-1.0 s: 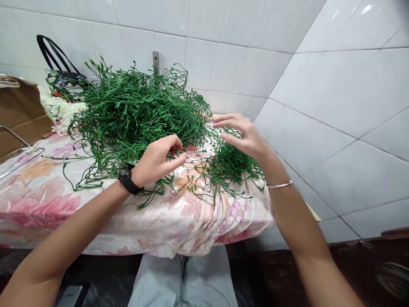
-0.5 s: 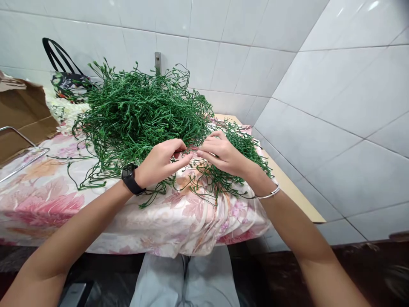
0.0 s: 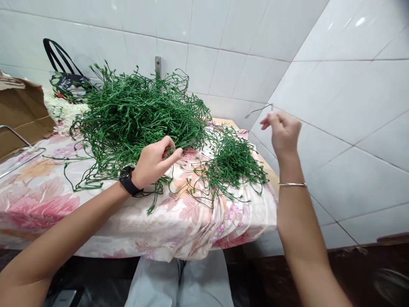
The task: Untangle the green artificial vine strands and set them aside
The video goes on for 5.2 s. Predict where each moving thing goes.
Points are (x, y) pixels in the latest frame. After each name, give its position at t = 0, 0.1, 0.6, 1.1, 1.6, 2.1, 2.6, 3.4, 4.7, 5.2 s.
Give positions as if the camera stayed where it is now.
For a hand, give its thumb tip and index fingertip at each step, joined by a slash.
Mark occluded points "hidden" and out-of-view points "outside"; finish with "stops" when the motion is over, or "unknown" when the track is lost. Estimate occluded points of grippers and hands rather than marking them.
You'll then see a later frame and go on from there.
short green vine strand: (261, 108) (246, 119) hidden hidden hidden hidden hidden hidden hidden hidden
short green vine strand: hidden hidden hidden hidden hidden hidden hidden hidden (187, 154) (246, 121)
left hand: (181, 151)/(173, 155) (178, 150)/(176, 155) (170, 155)/(173, 157) (181, 156)/(176, 162) (186, 151)/(182, 160) (181, 154)/(175, 162) (183, 156)/(177, 163) (174, 159)/(165, 168) (182, 159)/(171, 167) (177, 155)/(166, 165)
right hand: (270, 112)/(256, 123) (251, 123)/(249, 130) (225, 132)/(221, 130) (196, 155)/(199, 161) (202, 138)/(203, 147) (190, 152)/(190, 154) (193, 153)/(199, 159) (254, 116)/(251, 128) (193, 155)/(197, 160) (250, 116)/(244, 125)

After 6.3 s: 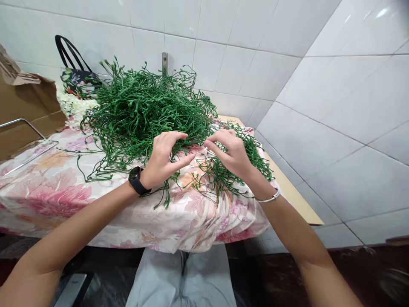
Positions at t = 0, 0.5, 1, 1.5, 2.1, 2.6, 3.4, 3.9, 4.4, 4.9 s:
bunch of green artificial vine stems: (169, 171) (171, 165) (172, 160) (179, 153) (185, 151) (187, 149) (191, 156) (191, 155) (188, 152) (186, 152)
left hand: (193, 157)/(190, 140) (187, 149)/(191, 140) (181, 151)/(186, 147) (197, 140)/(199, 130) (225, 116)/(211, 125) (210, 120)/(202, 127) (213, 138)/(205, 138) (211, 124)/(205, 132) (211, 121)/(206, 130) (207, 118)/(203, 126)
right hand: (206, 143)/(206, 147) (225, 126)/(219, 133) (214, 135)/(208, 133) (228, 130)/(221, 127) (263, 132)/(271, 85) (217, 127)/(215, 132) (206, 145)/(206, 145) (201, 137)/(208, 148) (205, 134)/(212, 147) (207, 127)/(209, 143)

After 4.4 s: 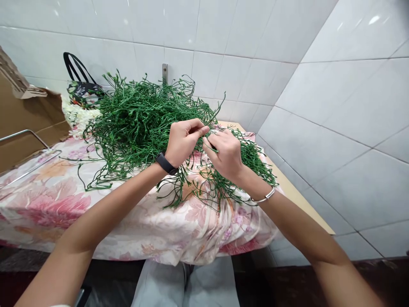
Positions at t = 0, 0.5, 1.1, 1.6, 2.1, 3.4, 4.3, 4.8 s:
bunch of green artificial vine stems: (187, 159) (184, 159) (185, 166) (182, 168) (184, 169) (191, 169) (176, 166) (188, 170)
left hand: (209, 128)/(205, 136) (205, 125)/(201, 133) (207, 134)/(197, 143) (202, 134)/(203, 135) (206, 141)/(203, 142) (210, 138)/(209, 139) (194, 126)/(191, 134) (204, 142)/(208, 139)
right hand: (204, 140)/(211, 153) (205, 133)/(208, 149) (211, 135)/(217, 148) (210, 136)/(205, 133) (209, 140)/(211, 146) (215, 142)/(211, 145) (236, 130)/(241, 143) (210, 144)/(212, 148)

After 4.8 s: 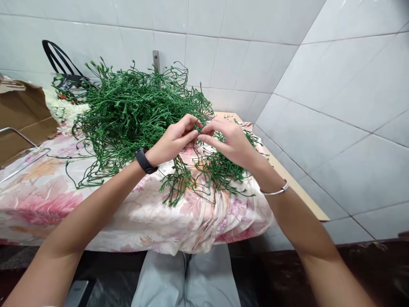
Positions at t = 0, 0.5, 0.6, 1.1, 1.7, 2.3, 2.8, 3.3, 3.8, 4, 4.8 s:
left hand: (197, 132)/(201, 129) (198, 141)/(192, 144) (196, 138)/(191, 142) (193, 136)/(190, 142) (198, 128)/(201, 131) (201, 135)/(188, 143) (191, 134)/(188, 143) (194, 135)/(196, 137) (196, 140)/(196, 139) (197, 138)/(188, 144) (188, 127)/(187, 132)
right hand: (203, 134)/(206, 138) (201, 140)/(204, 144) (201, 136)/(203, 141) (214, 124)/(214, 133) (217, 122)/(218, 126) (206, 134)/(206, 140) (252, 117)/(254, 126) (215, 131)/(217, 136) (204, 136)/(206, 143) (204, 135)/(208, 144) (217, 137)/(218, 135)

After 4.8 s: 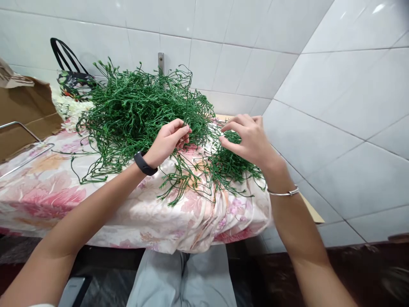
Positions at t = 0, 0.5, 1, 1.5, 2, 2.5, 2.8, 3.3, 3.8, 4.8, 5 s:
bunch of green artificial vine stems: (179, 165) (177, 161) (158, 120) (174, 124) (163, 115) (165, 121) (168, 125) (173, 131) (174, 137) (115, 95) (157, 122)
left hand: (192, 128)/(191, 133) (184, 115)/(180, 125) (165, 96)/(170, 108) (176, 115)/(182, 118) (162, 102)/(169, 104) (166, 109)/(173, 111) (170, 113)/(177, 115) (175, 118)/(180, 120) (180, 119)/(186, 118) (110, 72)/(116, 70) (159, 95)/(166, 90)
right hand: (219, 139)/(220, 137) (191, 153)/(202, 165) (226, 134)/(241, 149) (245, 115)/(248, 126) (222, 138)/(224, 124) (215, 150)/(218, 138) (222, 144)/(226, 129) (260, 119)/(249, 113) (248, 124)/(242, 119) (201, 140)/(201, 137) (200, 140)/(198, 112)

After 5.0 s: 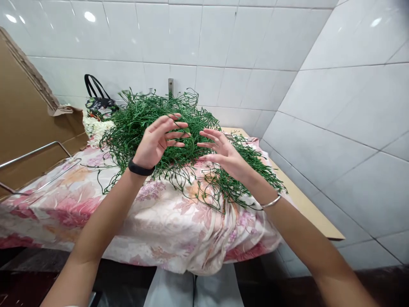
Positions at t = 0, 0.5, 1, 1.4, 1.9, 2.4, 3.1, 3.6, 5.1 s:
bunch of green artificial vine stems: (171, 141) (201, 156) (212, 152) (223, 134) (213, 158) (189, 139) (138, 124) (143, 123) (194, 167)
thin curved green vine strand: hidden hidden hidden hidden (161, 210) (161, 210) (161, 210) (171, 203) (197, 206)
left hand: (173, 120)/(179, 115) (201, 151)/(198, 131) (199, 149)/(197, 144) (184, 130)/(183, 137) (203, 150)/(210, 155) (191, 137)/(190, 139) (134, 110)/(144, 116) (142, 111)/(154, 119) (204, 159)/(200, 161)
right hand: (208, 155)/(205, 131) (216, 142)/(205, 133) (230, 132)/(218, 131) (244, 126)/(237, 121) (216, 149)/(207, 145) (214, 144)/(210, 145) (187, 200)/(173, 206) (186, 202)/(174, 209) (203, 160)/(202, 163)

